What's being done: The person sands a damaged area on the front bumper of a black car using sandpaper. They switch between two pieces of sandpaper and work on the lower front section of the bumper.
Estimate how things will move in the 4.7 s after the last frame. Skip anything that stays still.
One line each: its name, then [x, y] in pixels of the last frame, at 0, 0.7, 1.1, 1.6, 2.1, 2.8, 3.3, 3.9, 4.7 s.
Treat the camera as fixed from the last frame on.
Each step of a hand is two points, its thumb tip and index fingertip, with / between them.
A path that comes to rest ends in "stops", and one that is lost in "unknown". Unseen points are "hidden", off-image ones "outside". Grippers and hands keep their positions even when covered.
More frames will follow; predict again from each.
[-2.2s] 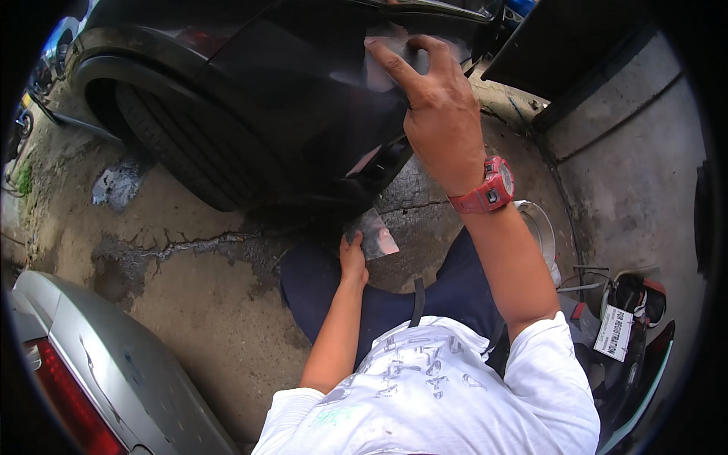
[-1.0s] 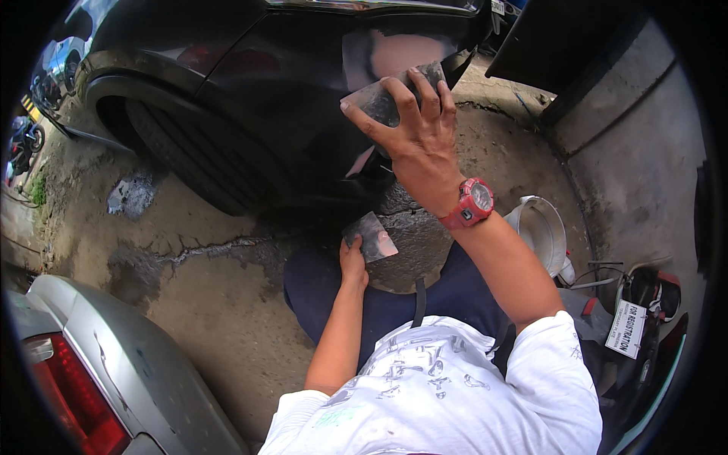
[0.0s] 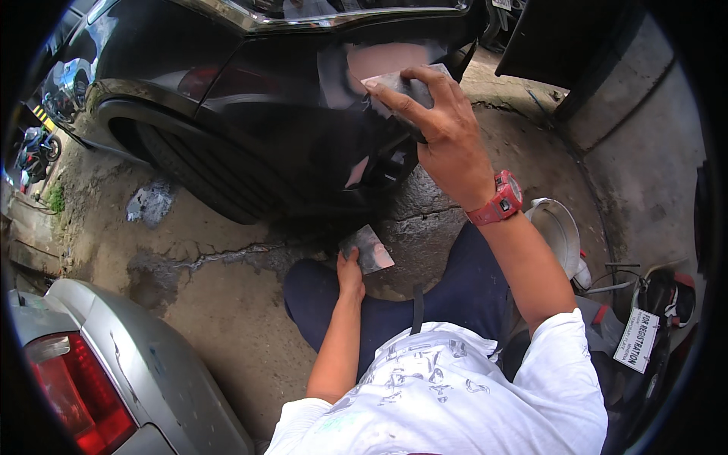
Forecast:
large metal putty spreader with pink edge: [405, 92] [418, 96] [404, 64] [414, 58] [435, 83] [444, 66] [435, 89] [441, 88] [451, 178]
left hand: [354, 246]/[352, 239] [351, 249]/[349, 243] [351, 251]/[349, 245] [351, 251]/[347, 246] [352, 252]/[343, 249] stops
right hand: [432, 117]/[372, 81] [437, 115]/[389, 89] [423, 84]/[382, 48] [438, 73]/[397, 42] [450, 97]/[417, 69] [461, 79]/[432, 47] [453, 105]/[423, 76] [460, 101]/[431, 67] [453, 196]/[441, 162]

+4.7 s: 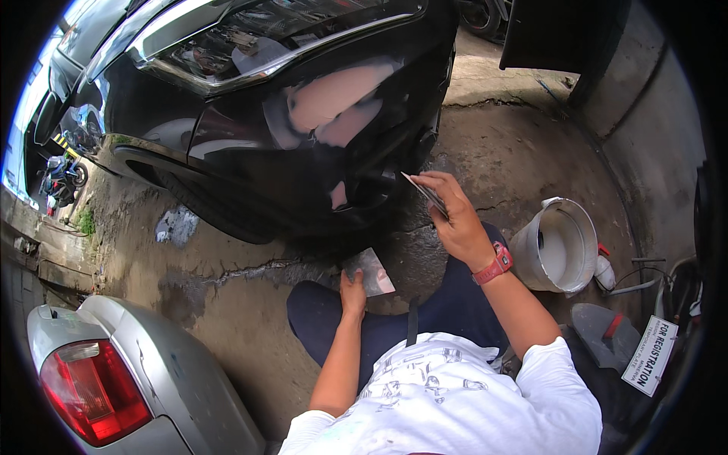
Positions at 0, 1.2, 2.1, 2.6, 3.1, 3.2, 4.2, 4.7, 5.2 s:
large metal putty spreader with pink edge: [427, 195] [406, 242] [378, 283] [430, 260] [308, 358] [230, 385] hidden hidden hidden
metal plate with blob of pink filler: [367, 273] [335, 259] [344, 271] [368, 295] [331, 440] outside hidden hidden hidden
left hand: [358, 268]/[348, 265] [318, 262]/[314, 253] [332, 273]/[330, 262] [348, 291]/[358, 285] [266, 438]/[310, 398] [197, 452]/[240, 418] unknown
right hand: [432, 211]/[412, 180] [421, 266]/[383, 257] [395, 305]/[367, 292] [435, 263]/[437, 252] [362, 385]/[343, 341] [291, 369]/[299, 370] [70, 318]/[68, 306] unknown

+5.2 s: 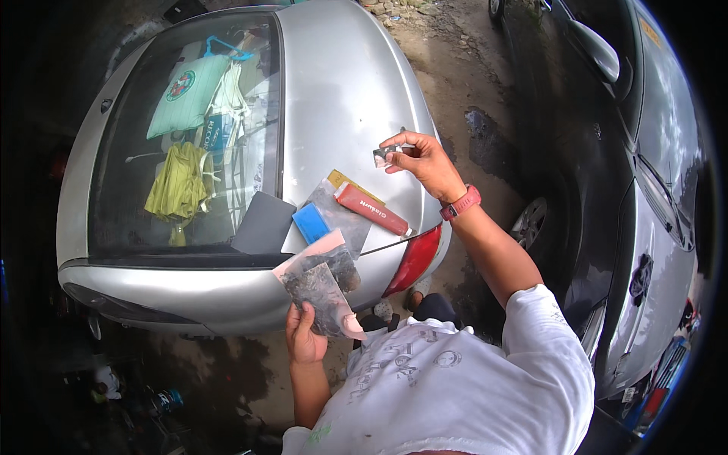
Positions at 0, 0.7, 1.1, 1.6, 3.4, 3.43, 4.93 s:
large metal putty spreader with pink edge: [320, 263] [417, 284] [468, 342] [520, 391] [563, 304] [562, 304] [555, 304]
metal plate with blob of pink filler: [322, 301] [388, 305] [440, 359] [500, 402] [553, 306] [552, 306] [547, 305]
small gray putty scraper: [387, 157] [492, 342] [504, 397] [520, 432] [538, 387] [538, 386] [545, 376]
left hand: [302, 304]/[308, 285] [373, 297]/[388, 282] [435, 355]/[448, 340] [503, 399]/[508, 389] [568, 299]/[562, 292] [567, 299]/[560, 292] [560, 300]/[553, 294]
right hand: [388, 155]/[380, 146] [480, 340]/[492, 321] [511, 383]/[509, 374] [517, 427]/[524, 420] [533, 387]/[535, 386] [535, 386]/[537, 385] [540, 374]/[545, 374]

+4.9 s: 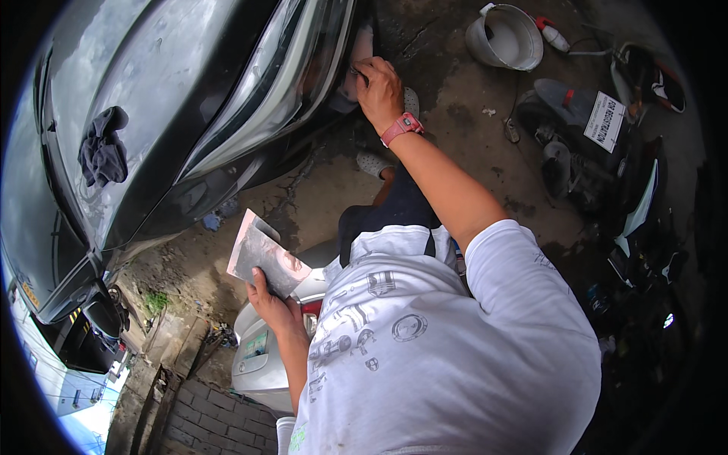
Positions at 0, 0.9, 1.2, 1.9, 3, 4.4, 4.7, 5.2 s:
small gray putty scraper: [357, 73] [370, 27] [365, 43] [339, 113] [362, 69] [370, 34] [361, 79] [352, 108]
right hand: [362, 77]/[356, 64] [372, 31]/[369, 21] [368, 47]/[362, 36] [344, 118]/[338, 105] [371, 74]/[359, 61] [375, 37]/[366, 30] [370, 83]/[359, 72] [359, 119]/[352, 108]

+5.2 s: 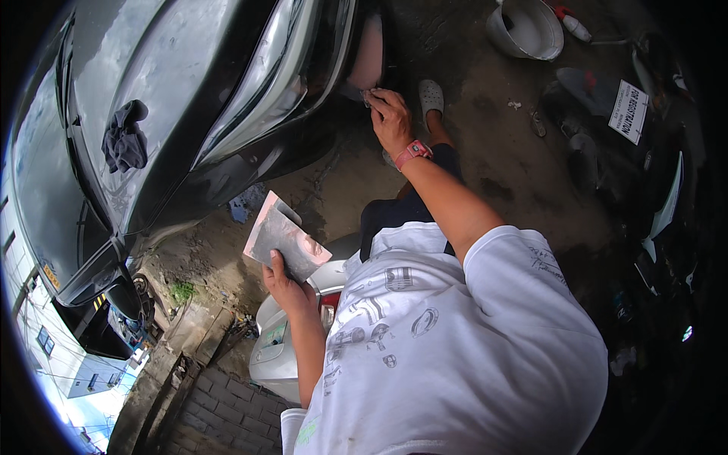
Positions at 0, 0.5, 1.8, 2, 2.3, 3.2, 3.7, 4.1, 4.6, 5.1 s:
large metal putty spreader with pink edge: [278, 215] [205, 195] [273, 218] [275, 212] [275, 208] [274, 208] [272, 209] [272, 211] [274, 209] [276, 201]
metal plate with blob of pink filler: [289, 246] [247, 209] [286, 249] [288, 243] [288, 241] [286, 238] [284, 239] [283, 242] [285, 239] [286, 232]
small gray putty scraper: [369, 98] [322, 189] [379, 19] [375, 30] [379, 17] [364, 72] [350, 99] [390, 26] [378, 24] [365, 70]
left hand: [271, 253]/[274, 244] [233, 235]/[231, 218] [269, 254]/[269, 243] [269, 249]/[270, 238] [268, 246]/[270, 236] [267, 243]/[268, 233] [265, 244]/[266, 235] [264, 246]/[265, 237] [265, 244]/[268, 235] [266, 237]/[269, 227]
right hand: [376, 108]/[368, 97] [346, 190]/[321, 184] [381, 21]/[377, 14] [380, 29]/[375, 22] [384, 19]/[380, 14] [370, 75]/[363, 65] [354, 104]/[350, 94] [392, 30]/[387, 19] [380, 27]/[373, 19] [371, 75]/[363, 66]

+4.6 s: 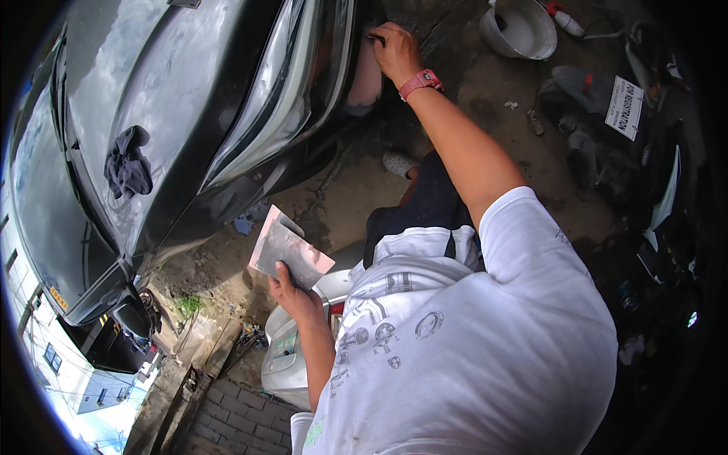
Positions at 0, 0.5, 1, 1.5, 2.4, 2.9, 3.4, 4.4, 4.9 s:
large metal putty spreader with pink edge: [281, 227] [282, 219] [282, 225] [285, 228] [288, 230] [290, 227] [292, 213] [290, 223] [294, 219]
metal plate with blob of pink filler: [293, 256] [294, 249] [294, 253] [298, 258] [301, 260] [303, 258] [311, 241] [302, 252] [306, 248]
small gray putty scraper: [374, 36] [363, 85] [352, 118] [375, 84] [387, 41] [388, 55] [336, 224] [389, 35] [382, 35]
left hand: [275, 263]/[276, 253] [275, 255]/[277, 245] [276, 261]/[278, 251] [279, 265]/[281, 255] [282, 267]/[284, 257] [285, 263]/[286, 252] [294, 245]/[297, 233] [286, 257]/[286, 245] [289, 253]/[290, 242]
right hand: [376, 39]/[368, 31] [369, 90]/[361, 81] [361, 122]/[354, 111] [381, 87]/[374, 78] [389, 41]/[385, 34] [388, 58]/[383, 53] [351, 219]/[332, 220] [390, 38]/[384, 31] [385, 36]/[377, 29]

